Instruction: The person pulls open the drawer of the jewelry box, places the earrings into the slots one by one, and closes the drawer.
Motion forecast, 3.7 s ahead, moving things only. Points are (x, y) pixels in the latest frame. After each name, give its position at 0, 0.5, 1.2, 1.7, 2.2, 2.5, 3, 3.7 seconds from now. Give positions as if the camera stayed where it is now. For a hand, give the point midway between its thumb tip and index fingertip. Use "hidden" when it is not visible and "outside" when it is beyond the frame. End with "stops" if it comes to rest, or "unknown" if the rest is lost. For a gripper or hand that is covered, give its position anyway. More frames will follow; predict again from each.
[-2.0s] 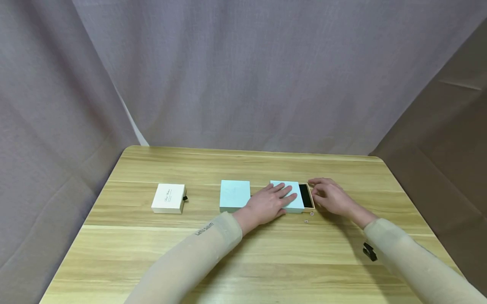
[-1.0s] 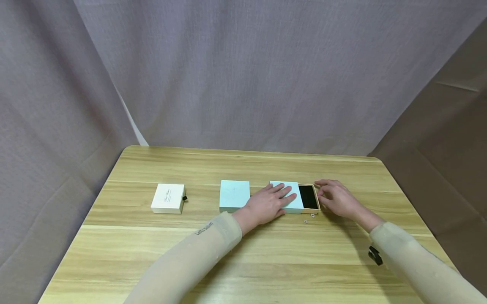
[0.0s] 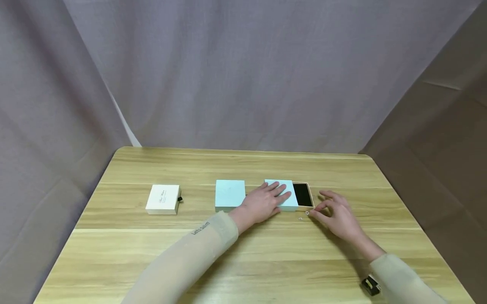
small silver earring: (307, 213) (307, 213) (308, 212) (313, 214) (316, 210) (317, 207) (307, 193) (302, 190)
right hand: (320, 213) (318, 213) (320, 213) (323, 215) (325, 212) (326, 204) (315, 192) (310, 188)

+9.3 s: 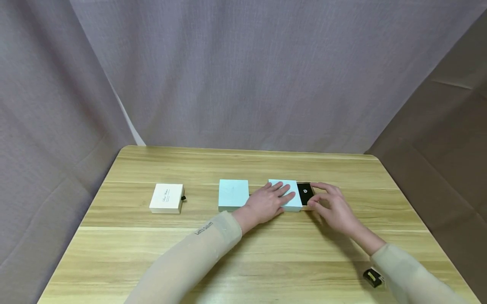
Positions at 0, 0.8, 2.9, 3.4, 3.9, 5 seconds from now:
small silver earring: (308, 205) (308, 194) (308, 198) stops
right hand: (316, 205) (316, 193) (317, 195) (319, 191) (326, 189) (322, 197)

